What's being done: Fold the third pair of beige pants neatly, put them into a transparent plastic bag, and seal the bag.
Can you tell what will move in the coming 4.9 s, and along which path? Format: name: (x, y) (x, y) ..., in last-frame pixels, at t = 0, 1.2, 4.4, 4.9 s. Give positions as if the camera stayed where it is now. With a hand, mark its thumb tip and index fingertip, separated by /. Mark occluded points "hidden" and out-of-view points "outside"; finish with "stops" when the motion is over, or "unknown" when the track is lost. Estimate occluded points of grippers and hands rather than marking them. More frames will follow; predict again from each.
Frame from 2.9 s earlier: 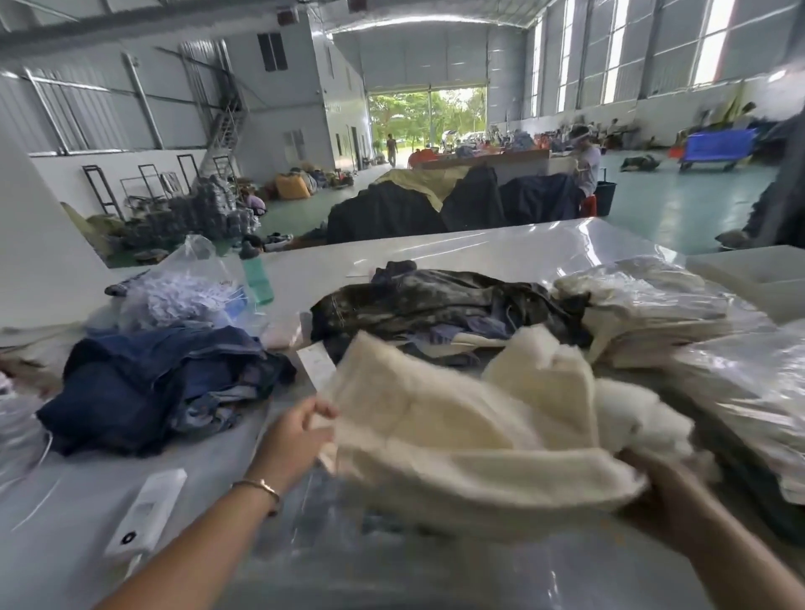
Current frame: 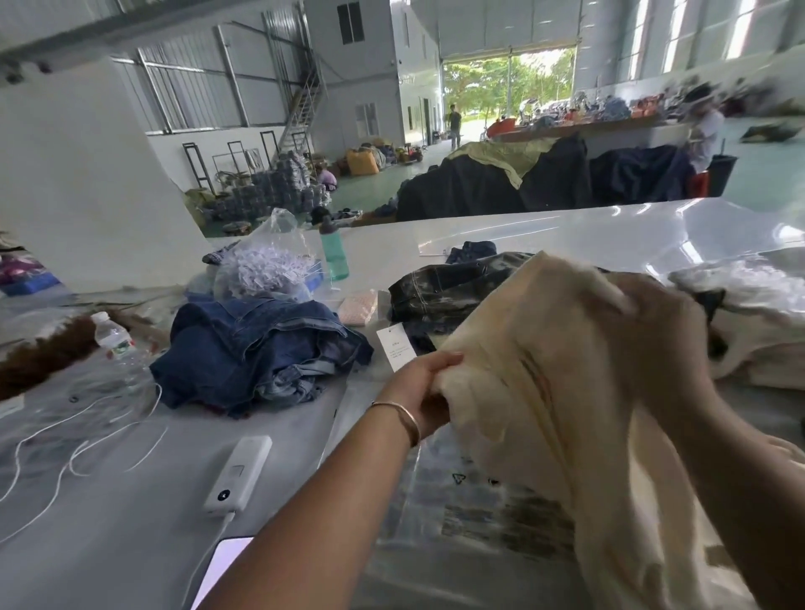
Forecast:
beige pants: (572, 415) (652, 464) (644, 329) (621, 467)
left hand: (470, 362)/(482, 369) (486, 323)/(487, 319) (434, 411)/(447, 404) (362, 427)/(358, 417)
right hand: (586, 293)/(587, 302) (536, 461)/(587, 375) (677, 227)/(676, 192) (700, 460)/(699, 440)

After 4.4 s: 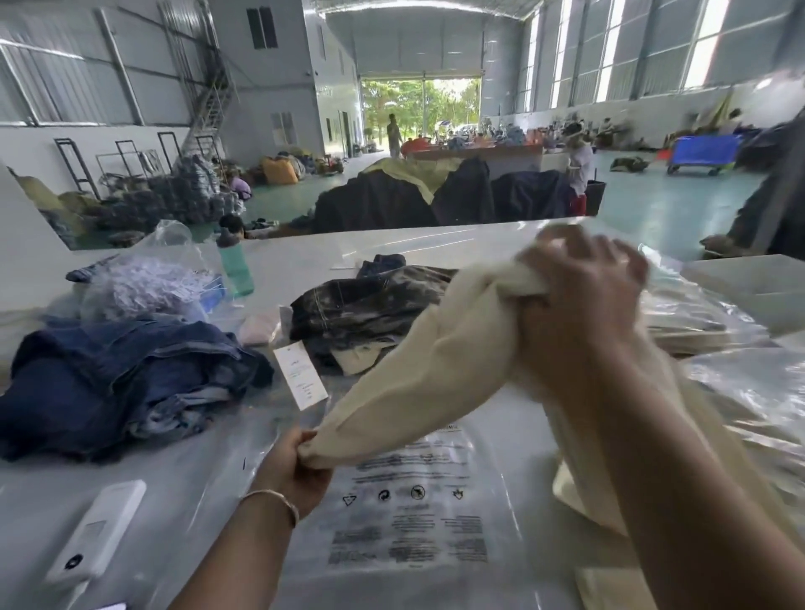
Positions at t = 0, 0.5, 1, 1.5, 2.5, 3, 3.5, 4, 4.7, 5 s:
beige pants: (497, 340) (494, 466) (492, 495) (466, 498) (467, 492) (498, 468) (504, 477) (511, 491) (506, 484) (504, 490)
left hand: (318, 434)/(330, 425) (244, 459)/(238, 449) (215, 516)/(196, 519) (216, 533)/(199, 524) (539, 541)/(531, 497) (486, 461)/(488, 441) (491, 465)/(491, 454) (473, 493)/(483, 479) (464, 501)/(478, 474) (465, 508)/(489, 477)
right hand: (513, 249)/(511, 219) (558, 450)/(559, 432) (517, 503)/(521, 473) (480, 498)/(467, 482) (647, 568)/(696, 494) (631, 529)/(630, 440) (690, 507)/(680, 474) (654, 453)/(638, 431) (681, 470)/(700, 446) (653, 457)/(653, 443)

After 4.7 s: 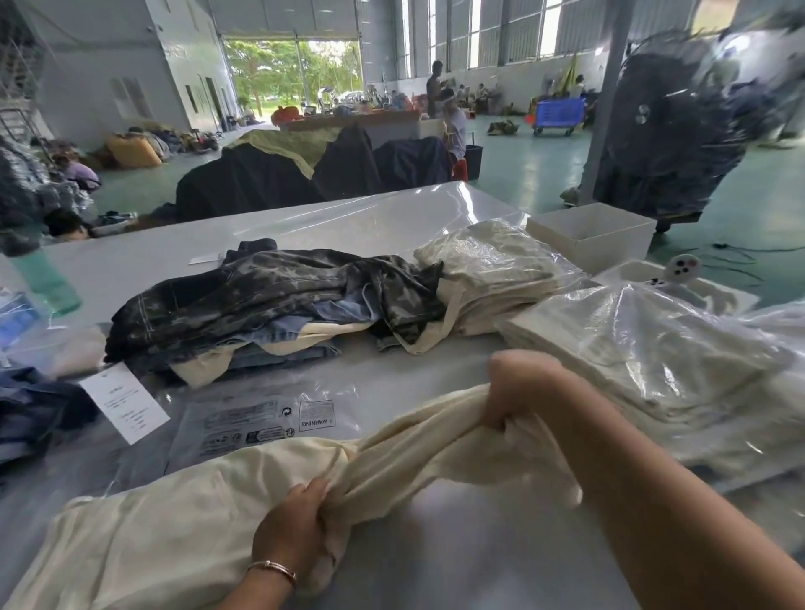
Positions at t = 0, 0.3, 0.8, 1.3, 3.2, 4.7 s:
beige pants: (346, 478) (348, 483) (346, 490) (381, 480) (545, 426) (441, 496)
left hand: (315, 504)/(332, 469) (315, 511)/(342, 470) (311, 512)/(321, 478) (532, 439)/(479, 403) (608, 233)/(636, 218) (403, 509)/(381, 491)
right hand: (494, 425)/(507, 398) (475, 416)/(479, 401) (471, 518)/(446, 475) (532, 489)/(531, 477) (668, 378)/(650, 374) (738, 402)/(724, 389)

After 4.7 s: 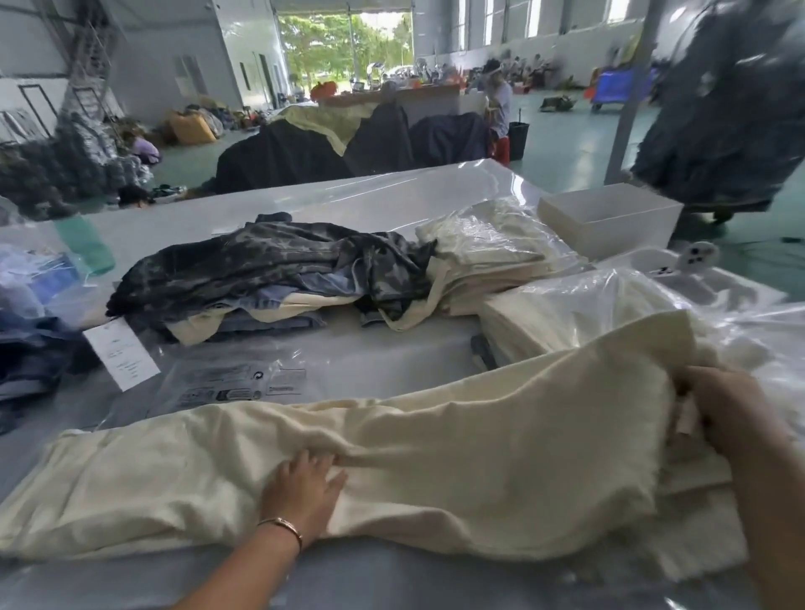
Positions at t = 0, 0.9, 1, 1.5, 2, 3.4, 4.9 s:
beige pants: (371, 465) (413, 429) (420, 423) (417, 438) (381, 452) (276, 459) (251, 495)
left hand: (343, 474)/(329, 456) (345, 402)/(341, 405) (341, 386)/(333, 392) (386, 414)/(371, 407) (347, 457)/(336, 440) (32, 479)/(26, 482) (180, 528)/(185, 520)
right hand: (690, 401)/(680, 386) (713, 269)/(706, 268) (673, 277)/(687, 267) (495, 456)/(485, 397) (445, 556)/(435, 484) (205, 530)/(206, 505) (226, 432)/(234, 439)

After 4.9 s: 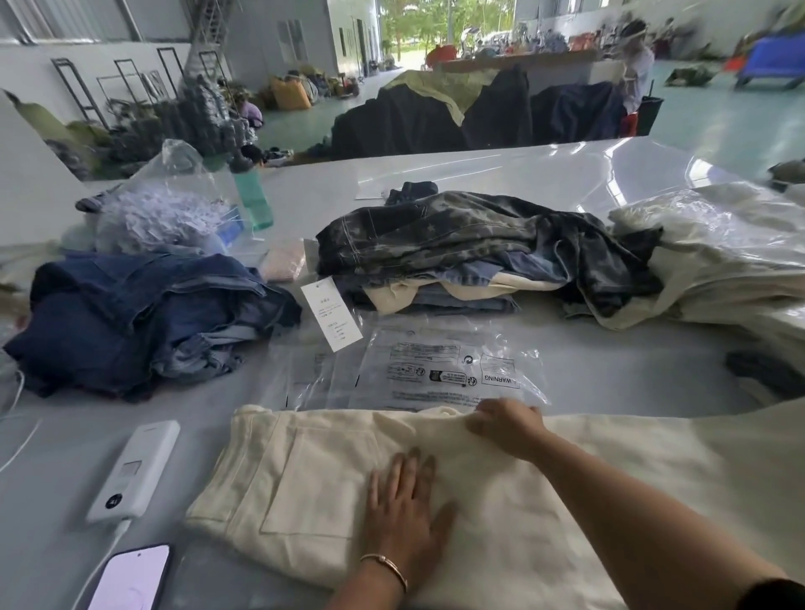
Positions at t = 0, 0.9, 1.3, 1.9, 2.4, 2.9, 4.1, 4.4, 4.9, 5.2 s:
beige pants: (516, 497) (490, 480) (492, 474) (495, 470) (509, 477) (536, 490) (561, 490) (572, 493) (592, 492) (608, 479)
left hand: (453, 518)/(432, 502) (451, 509)/(432, 487) (450, 493)/(432, 481) (447, 503)/(433, 484) (428, 481)/(423, 483) (428, 479)/(422, 479) (499, 399)/(498, 405) (489, 440)/(484, 431) (493, 414)/(466, 412) (476, 390)/(460, 401)
right hand: (470, 418)/(482, 428) (453, 392)/(455, 362) (470, 424)/(479, 423) (494, 423)/(494, 406) (510, 382)/(527, 408) (519, 396)/(518, 399) (651, 435)/(688, 444) (679, 458)/(692, 452) (690, 429)/(735, 447) (748, 415)/(780, 429)

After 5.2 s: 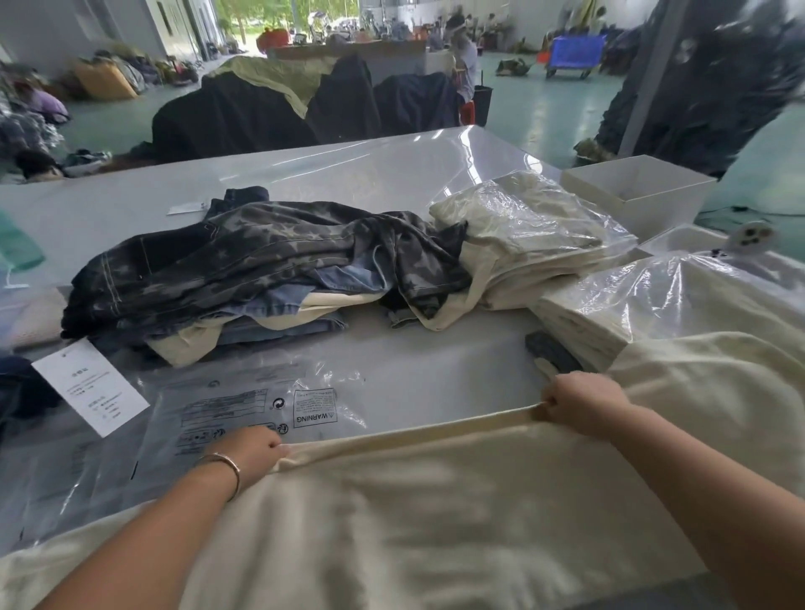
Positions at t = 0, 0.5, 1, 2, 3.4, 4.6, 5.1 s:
beige pants: (421, 509) (473, 494) (558, 496) (598, 533) (567, 558) (615, 565) (655, 520)
left hand: (287, 442)/(265, 465) (400, 422)/(407, 406) outside (725, 389)/(714, 401) (787, 422)/(742, 411) (749, 336)/(779, 385) (667, 272)/(650, 303)
right hand: (532, 405)/(555, 412) (602, 434)/(592, 402) outside outside (733, 386)/(730, 387) (747, 369)/(766, 392) (794, 438)/(780, 414)

